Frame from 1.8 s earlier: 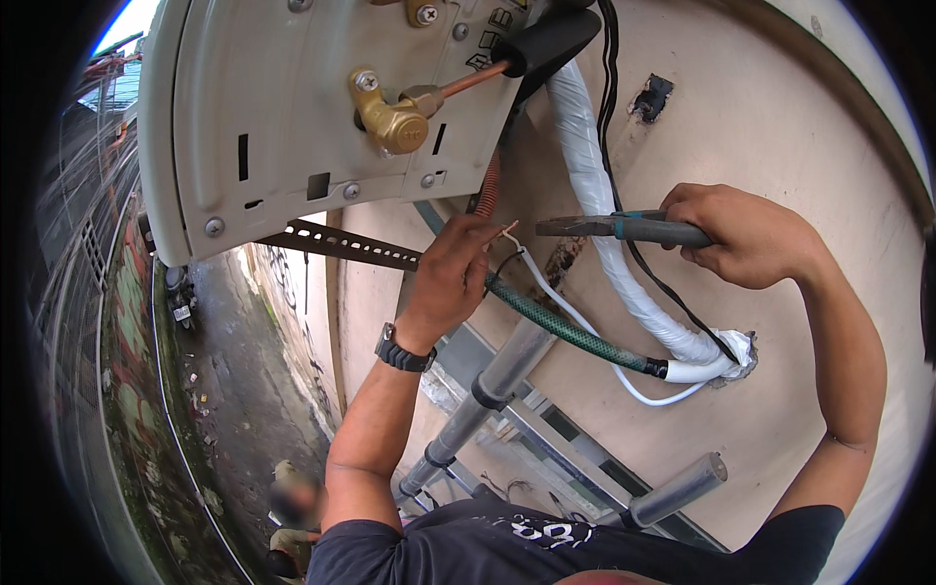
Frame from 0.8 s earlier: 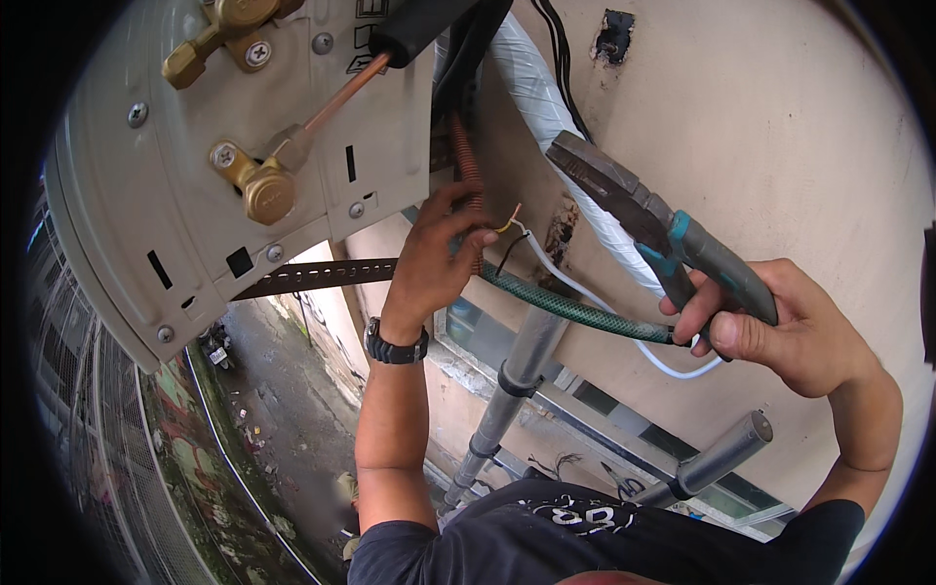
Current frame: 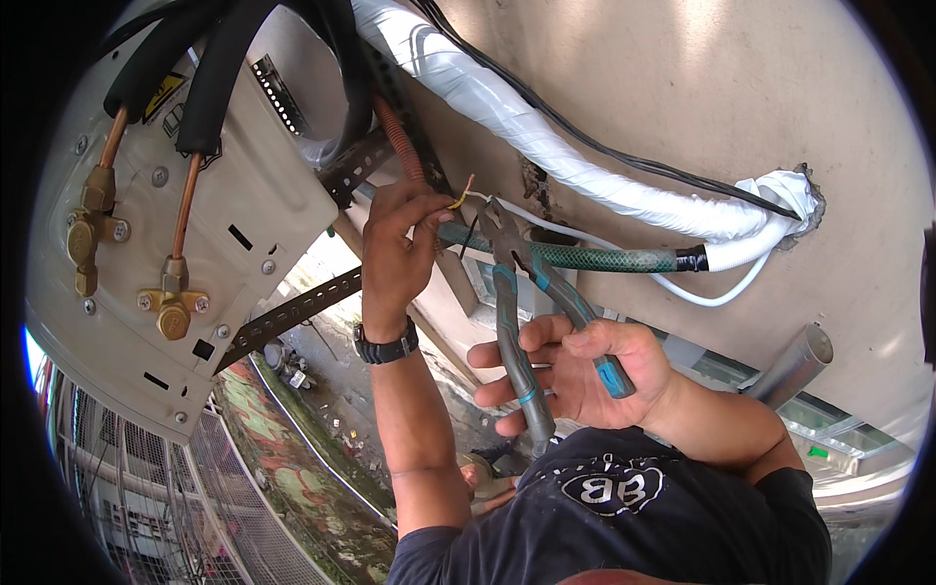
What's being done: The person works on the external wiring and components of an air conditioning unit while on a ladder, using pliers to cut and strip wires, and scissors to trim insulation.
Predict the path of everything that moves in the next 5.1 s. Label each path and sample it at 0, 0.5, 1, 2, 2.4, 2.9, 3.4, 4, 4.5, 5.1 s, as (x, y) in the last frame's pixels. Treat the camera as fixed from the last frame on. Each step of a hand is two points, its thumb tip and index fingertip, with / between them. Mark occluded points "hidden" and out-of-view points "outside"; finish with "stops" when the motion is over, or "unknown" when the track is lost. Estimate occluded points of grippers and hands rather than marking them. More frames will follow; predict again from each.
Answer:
pliers with teal and gray handles: (526, 285) (509, 259) (511, 252) (516, 279) (512, 264) (506, 262) (507, 265) (502, 265) (512, 258) (512, 267)
left hand: (446, 213)/(451, 198) (448, 219)/(456, 200) (449, 220)/(458, 201) (430, 212)/(428, 202) (427, 216)/(434, 204) (422, 220)/(435, 205) (427, 217)/(432, 206) (424, 219)/(427, 209) stops
right hand: (583, 337)/(523, 343) (555, 315)/(499, 301) (552, 309)/(530, 299) (541, 352)/(501, 308) (540, 330)/(496, 292) (549, 316)/(494, 287) (538, 322)/(498, 294) (544, 312)/(492, 289) (539, 302)/(501, 281) (539, 325)/(497, 286)

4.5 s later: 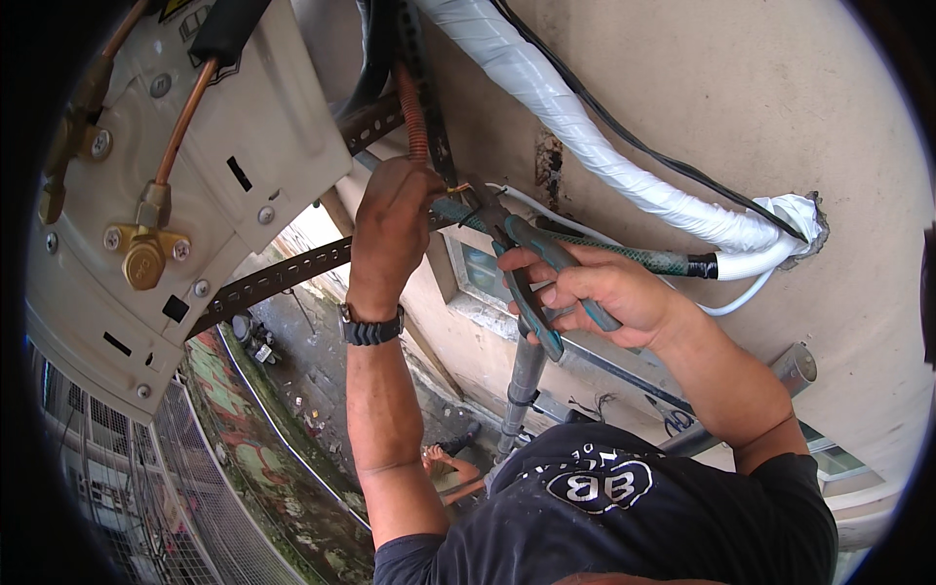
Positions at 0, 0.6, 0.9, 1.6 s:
pliers with teal and gray handles: (519, 244) (519, 253) (574, 365) (749, 497)
thin white electrical cable: (592, 233) (580, 236) (450, 217) (450, 217)
left hand: (427, 193)/(435, 184) (421, 196)/(430, 185) (358, 187)/(362, 177) (381, 173)/(372, 149)
right hand: (545, 292)/(504, 267) (543, 316)/(498, 273) (597, 432)/(550, 399) (744, 486)/(740, 491)

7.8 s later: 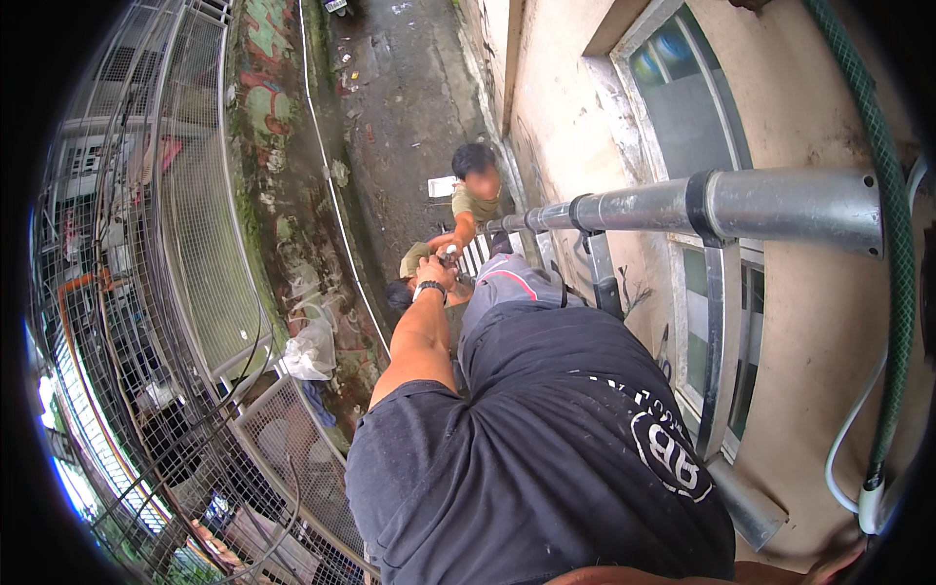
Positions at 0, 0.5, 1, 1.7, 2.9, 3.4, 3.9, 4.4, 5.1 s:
roll of black electrical tape: (446, 256) (442, 244) (530, 153) (771, 301) hidden hidden hidden hidden hidden
thin white electrical cable: (856, 409) (856, 409) (856, 409) (856, 409) (791, 132) (797, 134) (806, 132) (817, 127) (800, 135)
left hand: (454, 271)/(434, 256) (446, 251)/(435, 253) (515, 164)/(527, 156) (755, 306)/(736, 298) unknown

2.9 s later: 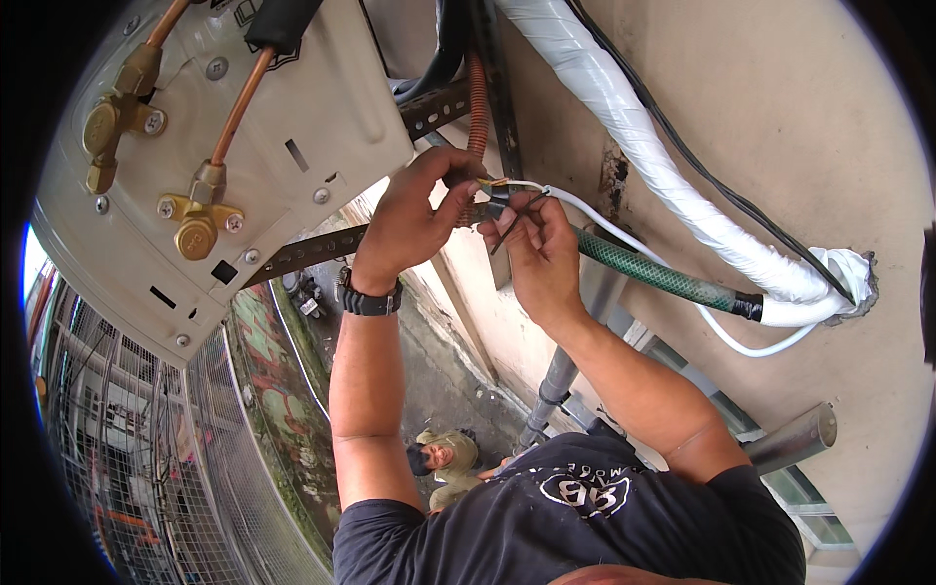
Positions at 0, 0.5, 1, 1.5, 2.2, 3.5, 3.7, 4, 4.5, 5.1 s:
roll of black electrical tape: (497, 197) (498, 190) (499, 197) (501, 169) (494, 172) (491, 164) (491, 158) (493, 204) (498, 208) (509, 188)
thin white electrical cable: (614, 231) (619, 227) (622, 219) (623, 208) (617, 228) (640, 232) (639, 230) (624, 214) (636, 207) (667, 238)
left hand: (469, 189)/(473, 166) (487, 206)/(479, 173) (489, 186)/(479, 163) (483, 191)/(476, 173) (476, 205)/(488, 180) (494, 190)/(473, 183) (492, 196)/(481, 183) (476, 191)/(475, 179) (498, 212)/(491, 181) (505, 208)/(487, 171)
right hand: (505, 211)/(504, 204) (503, 194)/(504, 195) (501, 190)/(503, 184) (500, 183)/(500, 165) (484, 224)/(508, 176) (497, 186)/(497, 150) (498, 160)/(498, 127) (499, 236)/(490, 220) (517, 256)/(501, 243) (511, 173)/(516, 175)

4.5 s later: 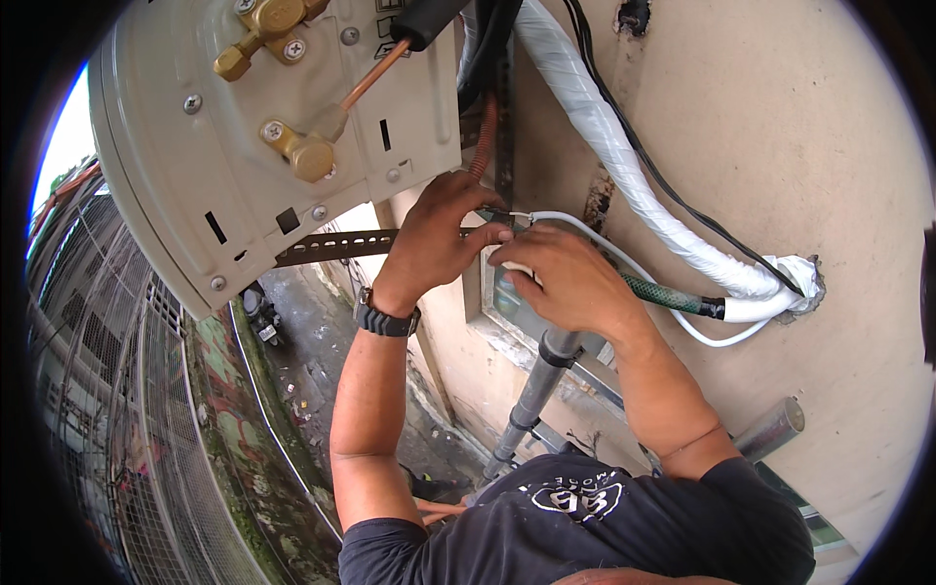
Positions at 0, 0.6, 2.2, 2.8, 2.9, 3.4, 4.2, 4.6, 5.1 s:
roll of black electrical tape: (502, 227) (510, 212) (523, 196) (510, 242) (519, 239) (529, 207) (491, 205) (522, 237) (526, 205)
thin white electrical cable: (607, 244) (637, 271) (673, 330) stops
left hand: (500, 231)/(498, 203) (503, 229)/(492, 195) (506, 210)/(494, 203) (510, 254)/(509, 215) (510, 253)/(508, 220) (523, 243)/(521, 228) (492, 208)/(497, 169) (511, 239)/(505, 222) (524, 235)/(515, 231)
right hand: (515, 270)/(501, 258) (514, 199)/(516, 201) (532, 224)/(533, 220) (538, 218)/(536, 223) (539, 218)/(541, 221) (540, 221)/(541, 220) (541, 221)/(545, 218) (542, 225)/(543, 225) (541, 223)/(539, 210)

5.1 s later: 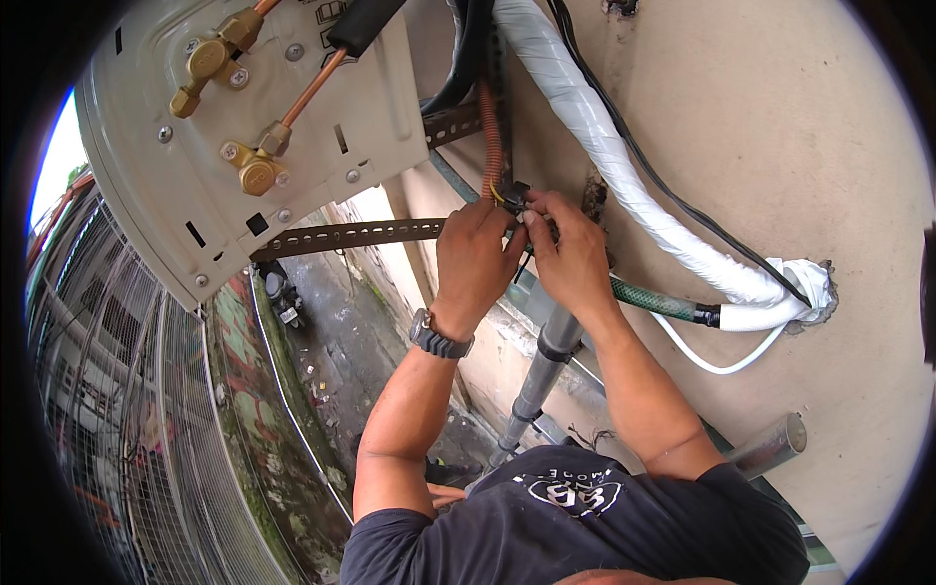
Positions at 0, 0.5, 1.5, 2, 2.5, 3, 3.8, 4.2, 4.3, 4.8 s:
roll of black electrical tape: (518, 196) (521, 185) (508, 196) (467, 190) (503, 164) (506, 224) (511, 188) (494, 227) (506, 228) (524, 200)
left hand: (516, 227)/(506, 223) (527, 171)/(510, 139) (500, 218)/(503, 214) (473, 181)/(479, 170) (511, 173)/(503, 139) (500, 223)/(489, 206) (508, 181)/(489, 175) (498, 242)/(485, 203) (508, 250)/(498, 223) (510, 184)/(504, 232)

